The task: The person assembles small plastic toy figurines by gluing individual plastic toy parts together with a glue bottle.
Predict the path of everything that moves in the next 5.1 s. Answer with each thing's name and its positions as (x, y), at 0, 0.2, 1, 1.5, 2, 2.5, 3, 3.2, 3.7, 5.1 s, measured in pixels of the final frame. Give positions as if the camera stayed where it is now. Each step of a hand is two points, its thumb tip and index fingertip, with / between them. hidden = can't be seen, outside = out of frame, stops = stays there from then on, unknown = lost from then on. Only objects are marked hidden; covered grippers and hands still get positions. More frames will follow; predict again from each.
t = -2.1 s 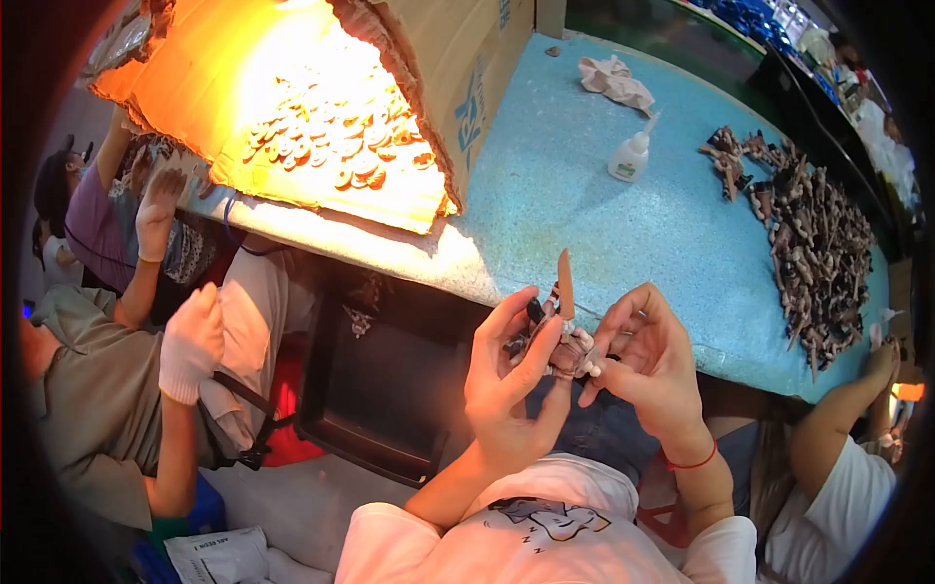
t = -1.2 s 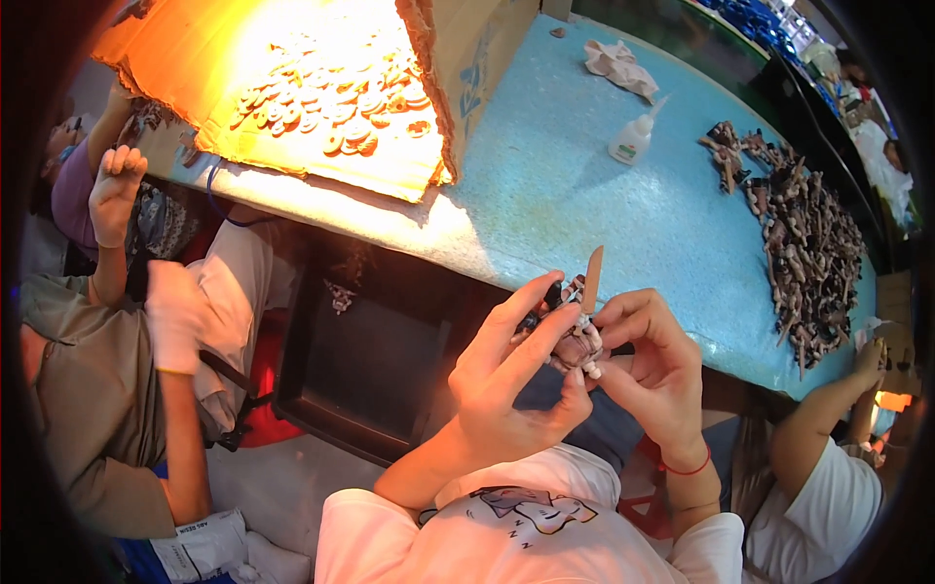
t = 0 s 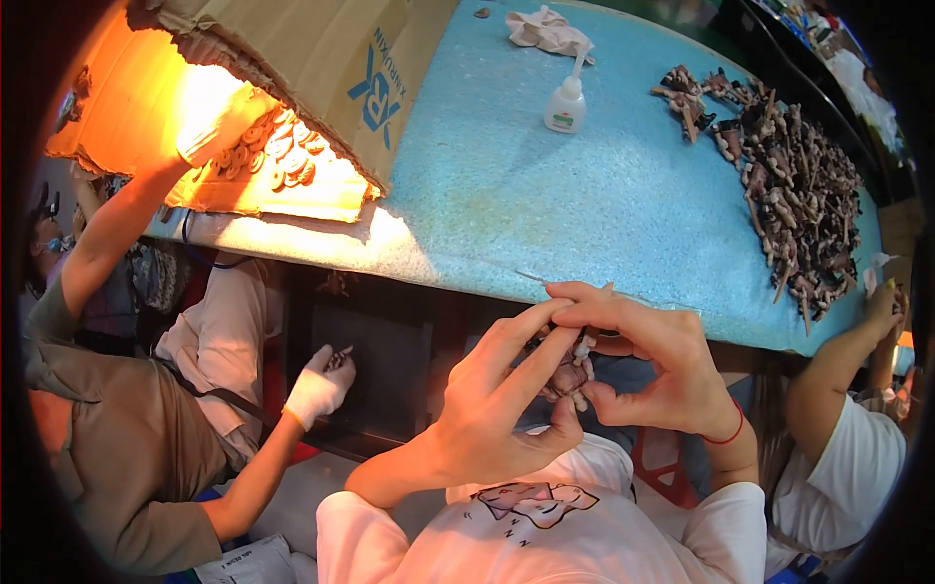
brown plastic toy figurine with sword: (570, 371) (572, 371) (581, 365) (581, 352) (594, 349) (589, 355) (581, 342) (580, 344) (577, 354) (590, 369)
left hand: (548, 390)/(570, 322) (553, 399)/(573, 321) (566, 390)/(590, 307) (566, 380)/(583, 291) (581, 392)/(586, 296) (569, 384)/(591, 301) (540, 355)/(578, 299) (514, 343)/(585, 338) (477, 337)/(578, 332) (531, 317)/(583, 359)
right hand: (594, 387)/(563, 308) (596, 388)/(566, 304) (615, 392)/(582, 303) (608, 380)/(578, 283) (616, 394)/(604, 282) (606, 386)/(591, 293) (617, 408)/(641, 255) (614, 372)/(629, 275) (602, 383)/(627, 330) (605, 402)/(638, 367)

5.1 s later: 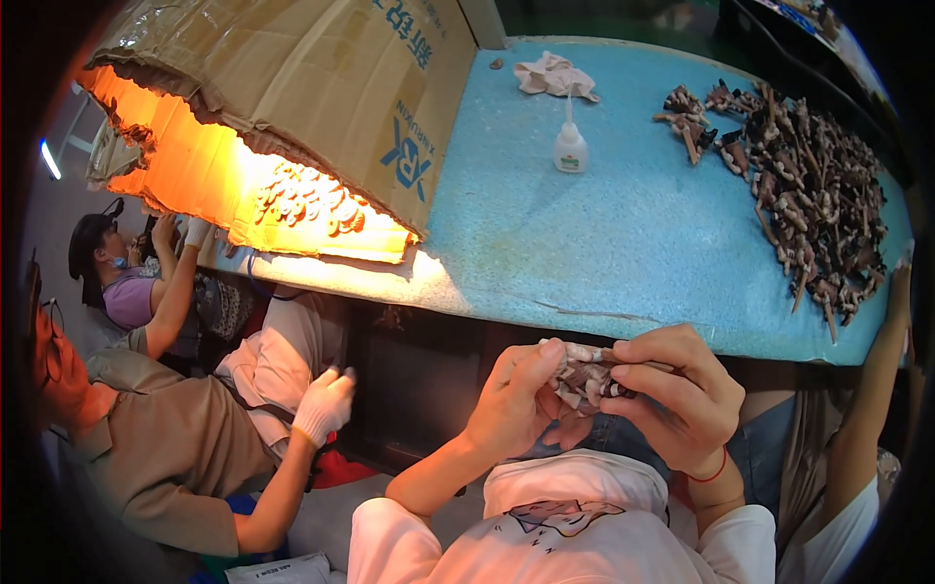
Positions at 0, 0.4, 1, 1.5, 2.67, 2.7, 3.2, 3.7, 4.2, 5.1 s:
brown plastic toy figurine with sword: (586, 381) (589, 382) (605, 379) (598, 377) (578, 390) (577, 390) (573, 379) (576, 380) (583, 385) (583, 364)
left hand: (535, 337)/(587, 374) (537, 337)/(600, 375) (570, 381)/(613, 350) (608, 439)/(595, 336) (583, 409)/(586, 338) (584, 410)/(587, 339) (578, 399)/(579, 331) (575, 396)/(576, 331) (588, 393)/(581, 336) (593, 386)/(571, 327)
right hand: (599, 410)/(621, 376) (605, 410)/(627, 376) (625, 423)/(636, 363) (604, 407)/(601, 335) (598, 409)/(590, 353) (597, 409)/(590, 354) (589, 399)/(591, 343) (593, 404)/(581, 350) (598, 401)/(587, 353) (597, 375)/(590, 330)

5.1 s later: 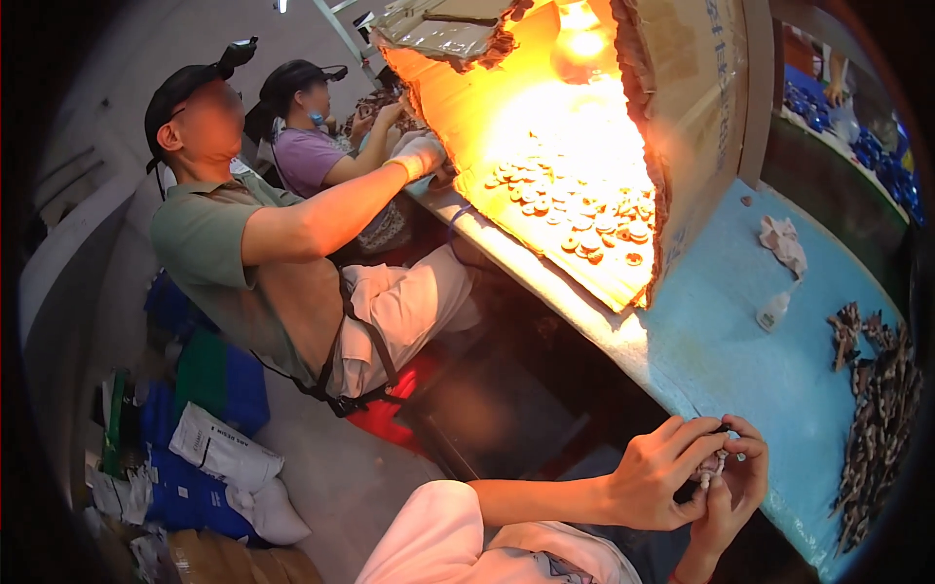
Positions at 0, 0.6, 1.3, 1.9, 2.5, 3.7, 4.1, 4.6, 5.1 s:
brown plastic toy figurine with sword: (710, 466) (704, 451) (704, 466) (698, 472) (702, 460) (700, 461) (711, 461) (734, 456) (742, 459)
left hand: (701, 486)/(725, 435) (688, 465)/(719, 433) (690, 459)/(715, 463) (682, 469)/(717, 466) (680, 443)/(710, 452) (690, 475)/(723, 443) (707, 476)/(732, 439) (717, 477)/(742, 423) (721, 480)/(749, 430)
right hand: (714, 479)/(727, 445) (693, 492)/(738, 428) (690, 484)/(729, 461) (687, 491)/(720, 469) (696, 473)/(729, 446) (678, 476)/(712, 448) (684, 476)/(719, 449) (744, 472)/(737, 439) (740, 482)/(749, 449)

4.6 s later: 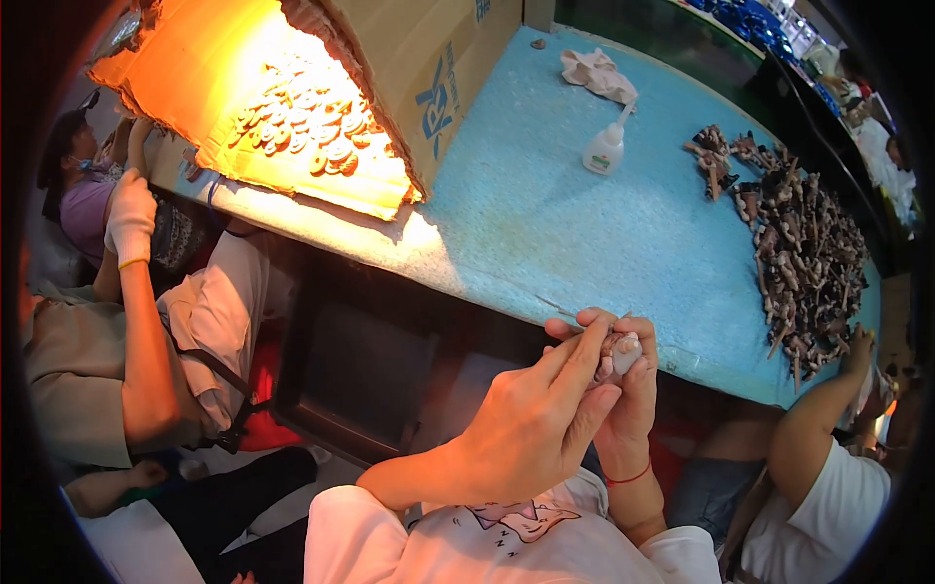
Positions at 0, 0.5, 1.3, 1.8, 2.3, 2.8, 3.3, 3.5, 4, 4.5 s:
brown plastic toy figurine with sword: (618, 355) (632, 356) (606, 354) (605, 369) (608, 372) (614, 375) (612, 371) (614, 370) (610, 364) (613, 360)
left hand: (605, 390)/(612, 313) (613, 390)/(625, 319) (575, 381)/(590, 320) (575, 393)/(595, 342) (586, 394)/(601, 343) (588, 398)/(605, 347) (585, 394)/(605, 341) (586, 390)/(609, 340) (594, 383)/(608, 338) (591, 380)/(611, 334)
right hand: (641, 370)/(613, 328) (642, 387)/(635, 338) (614, 402)/(614, 323) (598, 396)/(591, 320) (607, 386)/(591, 331) (608, 387)/(597, 341) (606, 378)/(590, 334) (609, 376)/(593, 330) (606, 369)/(587, 331) (614, 357)/(591, 314)

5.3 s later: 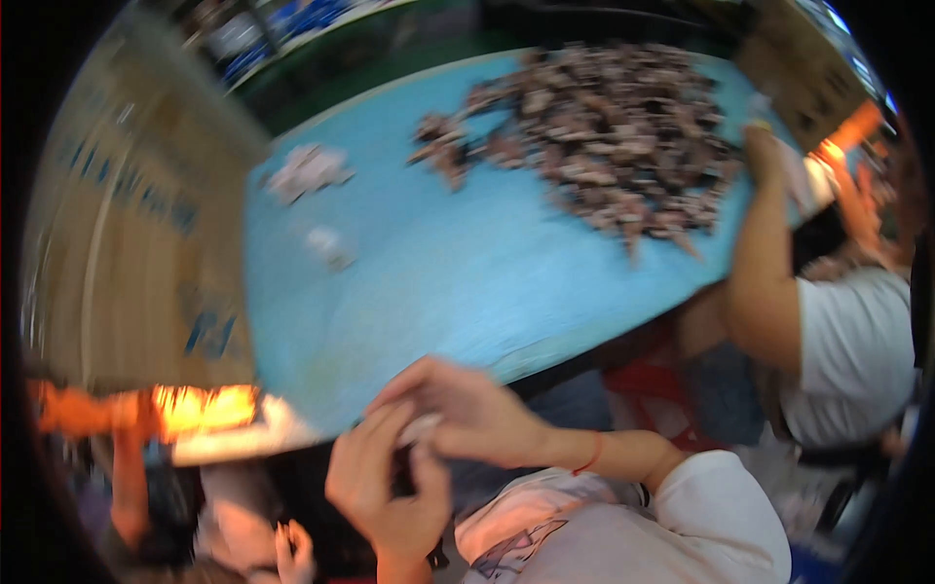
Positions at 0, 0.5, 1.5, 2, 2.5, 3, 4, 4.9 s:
brown plastic toy figurine with sword: (413, 437) (391, 446) (415, 467) (415, 468) (378, 465) (408, 443) (418, 453) (430, 471)
left hand: (418, 444)/(402, 410) (391, 456)/(378, 425) (409, 486)/(394, 448) (412, 484)/(401, 448) (348, 484)/(365, 453) (365, 444)/(396, 423) (360, 437)/(420, 434) (384, 453)/(426, 440)
right hand: (425, 442)/(387, 398) (394, 466)/(352, 413) (422, 484)/(375, 419) (422, 488)/(376, 421) (443, 510)/(391, 418) (437, 505)/(389, 420) (433, 474)/(422, 428) (421, 495)/(423, 447)

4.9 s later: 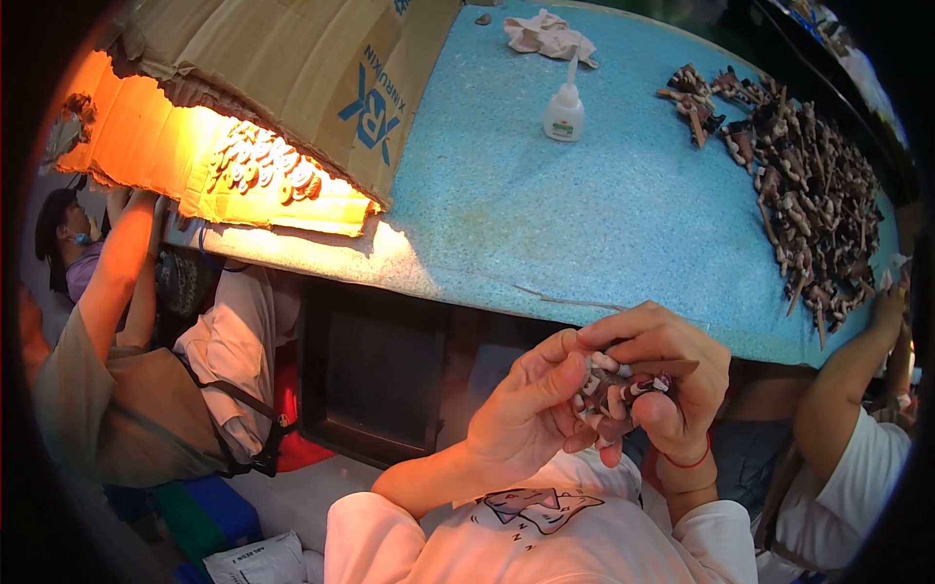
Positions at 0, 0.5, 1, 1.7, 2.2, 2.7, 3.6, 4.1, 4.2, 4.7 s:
brown plastic toy figurine with sword: (609, 391) (600, 370) (597, 379) (607, 378) (583, 380) (587, 377) (596, 399) (581, 387) (581, 390) (584, 397)
left hand: (568, 349)/(604, 356) (592, 413)/(562, 359) (610, 420)/(592, 365) (607, 408)/(606, 366) (581, 429)/(577, 366) (527, 329)/(590, 338) (536, 355)/(615, 368) (525, 389)/(581, 367) (527, 396)/(580, 369) (532, 410)/(582, 382)
right hand: (600, 413)/(618, 362) (643, 402)/(615, 278) (608, 410)/(585, 273) (631, 408)/(579, 281) (603, 443)/(596, 269) (577, 441)/(603, 346) (643, 373)/(578, 326) (602, 393)/(578, 304) (591, 390)/(571, 318) (607, 398)/(567, 344)

